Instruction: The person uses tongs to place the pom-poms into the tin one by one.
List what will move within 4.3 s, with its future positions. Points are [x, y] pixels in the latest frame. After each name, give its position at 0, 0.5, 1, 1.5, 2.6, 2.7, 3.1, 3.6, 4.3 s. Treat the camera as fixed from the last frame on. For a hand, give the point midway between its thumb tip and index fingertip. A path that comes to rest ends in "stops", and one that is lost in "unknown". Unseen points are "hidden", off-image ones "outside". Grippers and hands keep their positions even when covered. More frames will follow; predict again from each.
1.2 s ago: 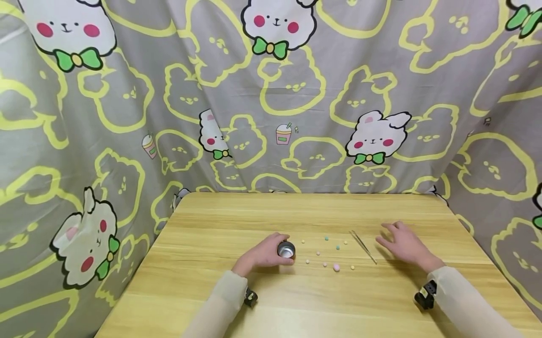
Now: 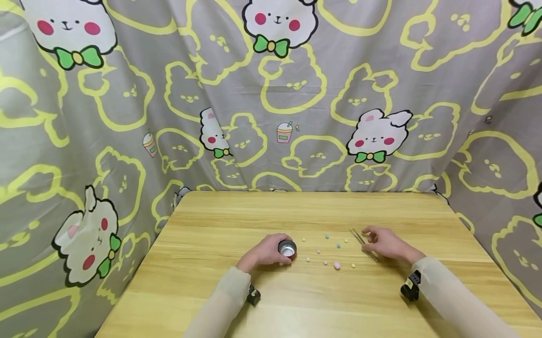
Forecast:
metal tweezers: [363, 244] [363, 244] [363, 243] [365, 243] [372, 243] [371, 244] [368, 252] [368, 259] [368, 261]
right hand: [363, 242] [362, 242] [361, 243] [363, 242] [371, 246] [370, 248] [368, 255] [368, 263] [369, 266]

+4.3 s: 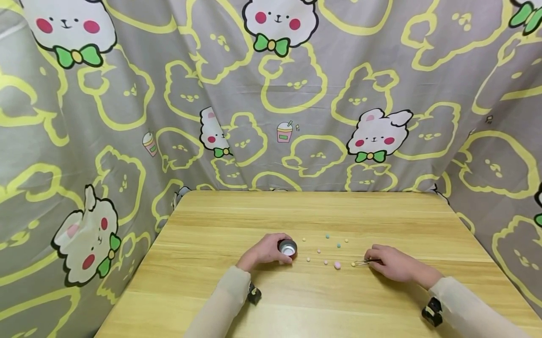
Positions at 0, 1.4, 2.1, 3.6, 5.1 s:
metal tweezers: [368, 261] [368, 257] [364, 247] [343, 239] [306, 242]
small yellow pom-pom: [353, 264] [352, 260] [348, 248] [328, 239] [291, 245]
right hand: [369, 266] [368, 261] [364, 252] [341, 242] [306, 245]

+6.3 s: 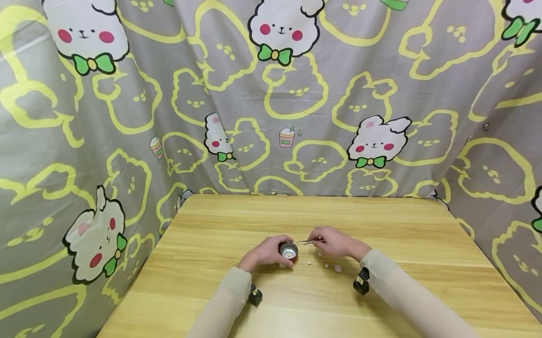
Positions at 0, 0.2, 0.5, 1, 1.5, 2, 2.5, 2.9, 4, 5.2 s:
metal tweezers: [312, 241] [317, 240] [323, 238] [343, 236] [358, 235] [362, 238] [363, 240] [362, 241] [361, 243] [349, 239]
small yellow pom-pom: hidden hidden hidden hidden [347, 244] [347, 244] [347, 244] [347, 244] [346, 244] [334, 242]
right hand: [311, 245] [314, 244] [323, 243] [340, 239] [359, 238] [365, 241] [362, 243] [361, 244] [360, 245] [349, 243]

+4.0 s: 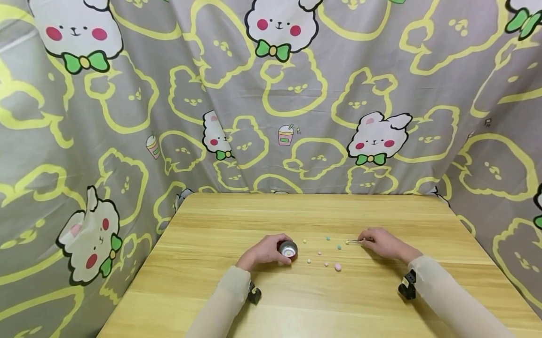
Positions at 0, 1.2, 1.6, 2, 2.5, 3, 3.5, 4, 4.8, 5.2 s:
metal tweezers: [362, 241] [349, 238] [342, 236] [333, 234] [322, 235] [313, 239] [307, 240] stops
small yellow pom-pom: [346, 242] [334, 241] [327, 239] [318, 238] [308, 239] [300, 244] [294, 245] [292, 246] [291, 252] [291, 252]
right hand: [360, 244] [349, 242] [342, 240] [332, 238] [323, 239] [313, 243] [307, 243] stops

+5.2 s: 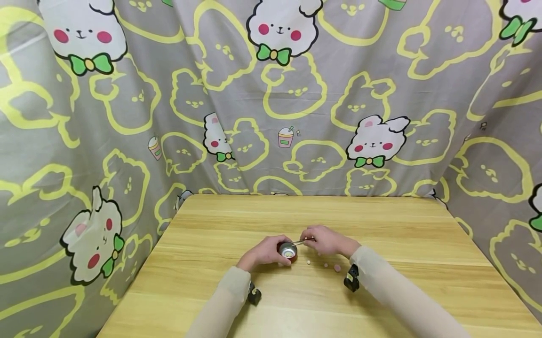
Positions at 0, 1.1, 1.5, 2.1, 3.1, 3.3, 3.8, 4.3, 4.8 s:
metal tweezers: [305, 240] [336, 242] [345, 246] [352, 256] stops
right hand: [303, 245] [334, 246] [344, 250] [350, 259] [352, 263] stops

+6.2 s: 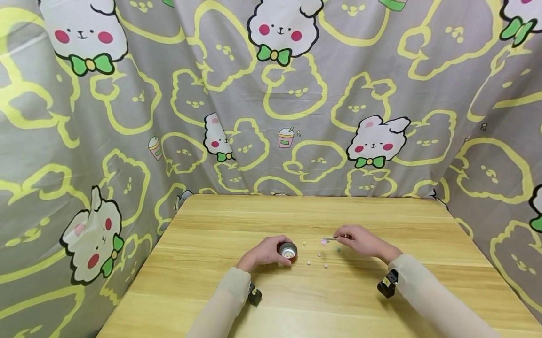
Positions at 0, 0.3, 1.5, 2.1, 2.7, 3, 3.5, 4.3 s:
metal tweezers: [338, 238] [331, 235] [309, 239] [305, 240] [305, 240] [306, 241] [308, 242] [310, 242]
large pink pom-pom: [324, 242] [317, 240] [295, 244] [291, 246] stops
right hand: [336, 241] [329, 238] [308, 242] [303, 244] [303, 244] [304, 246] [306, 246] [309, 245]

